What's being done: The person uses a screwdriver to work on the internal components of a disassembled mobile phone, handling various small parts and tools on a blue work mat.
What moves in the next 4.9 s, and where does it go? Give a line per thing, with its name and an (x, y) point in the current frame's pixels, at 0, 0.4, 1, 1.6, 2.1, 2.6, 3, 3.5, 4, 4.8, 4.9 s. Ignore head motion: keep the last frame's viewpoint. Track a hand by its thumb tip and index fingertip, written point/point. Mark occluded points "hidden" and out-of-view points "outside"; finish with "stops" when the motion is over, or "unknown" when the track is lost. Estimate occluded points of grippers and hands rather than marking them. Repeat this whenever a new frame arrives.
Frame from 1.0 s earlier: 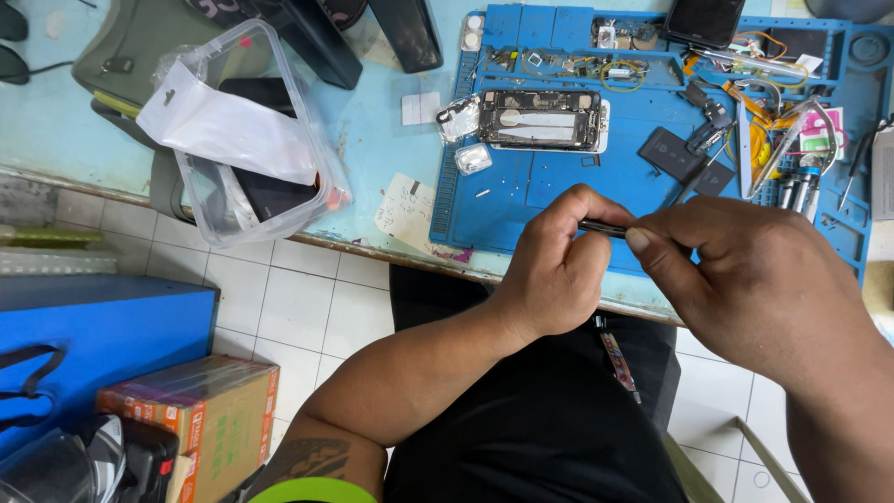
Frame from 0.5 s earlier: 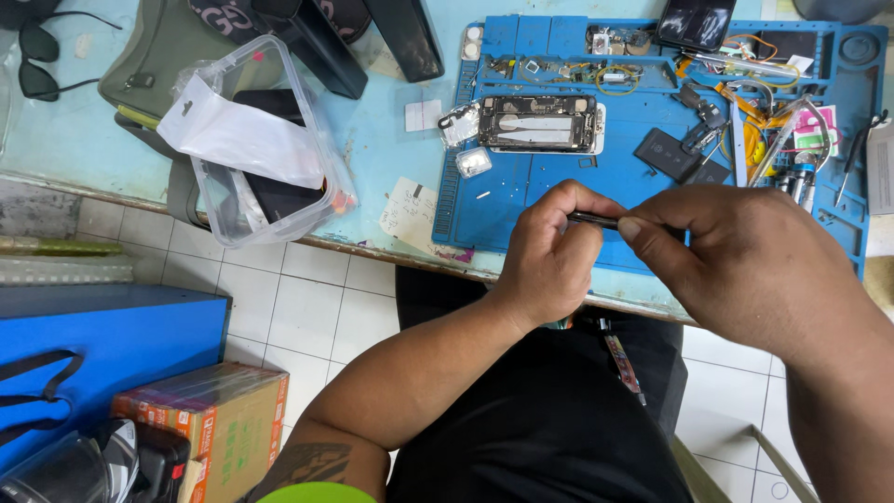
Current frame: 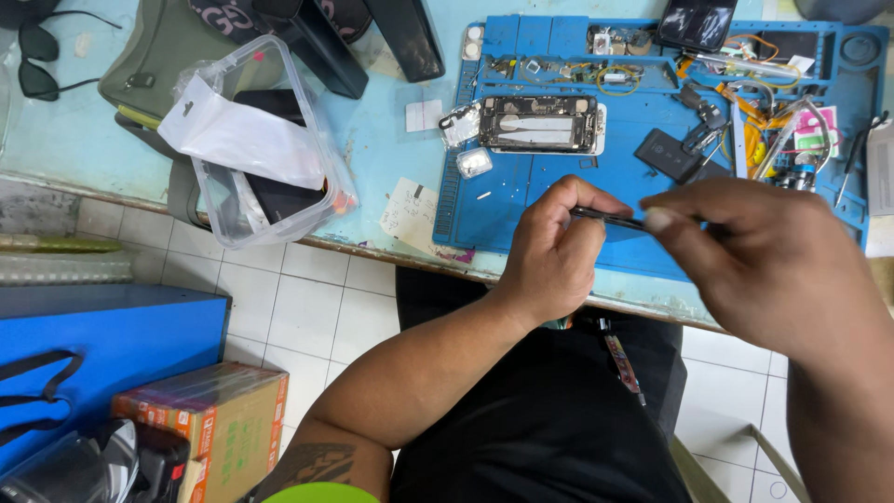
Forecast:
thin black phone panel: (603, 217) (613, 221) (609, 222) (609, 223) (609, 221) (605, 224) (607, 229) (605, 232) (603, 228) (564, 170) (547, 176)
flat metal pry blade: (664, 226) (633, 252) (628, 240) (627, 239) (633, 238) (638, 238) (643, 237) (645, 239) (644, 233) (892, 232) (866, 246)
left hand: (595, 223)/(615, 213) (597, 224)/(617, 218) (597, 230)/(626, 218) (621, 253)/(631, 222) (621, 245)/(636, 218) (623, 246)/(637, 220) (611, 252)/(632, 221) (608, 247)/(625, 220) (608, 241)/(623, 213) (554, 146)/(557, 142) (539, 150)/(541, 150)
right hand: (656, 226)/(660, 209) (641, 265)/(653, 241) (640, 253)/(647, 234) (637, 254)/(642, 231) (632, 251)/(638, 231) (630, 253)/(637, 232) (647, 246)/(655, 239) (652, 247)/(659, 243) (655, 241)/(658, 240) (878, 251)/outside (853, 260)/(878, 229)

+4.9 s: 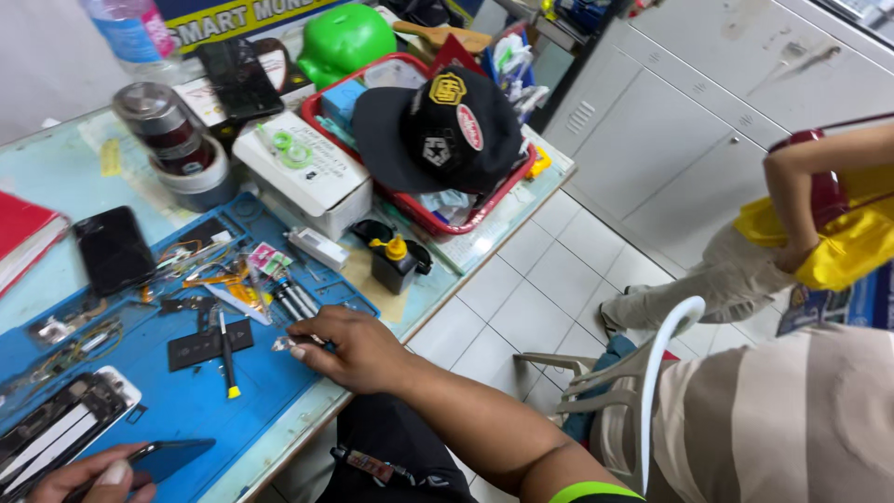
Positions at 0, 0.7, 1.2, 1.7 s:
thin black phone panel: (165, 460) (125, 458) (121, 460) (118, 450)
flat metal pry blade: (293, 342) (350, 307) (320, 290) (317, 294)
left hand: (126, 457)/(134, 451) (117, 453)/(122, 445) (120, 448)/(123, 438) (124, 455)/(105, 438)
right hand: (294, 355)/(289, 331) (354, 315)/(356, 299) (311, 295)/(324, 281) (363, 400)/(359, 392)

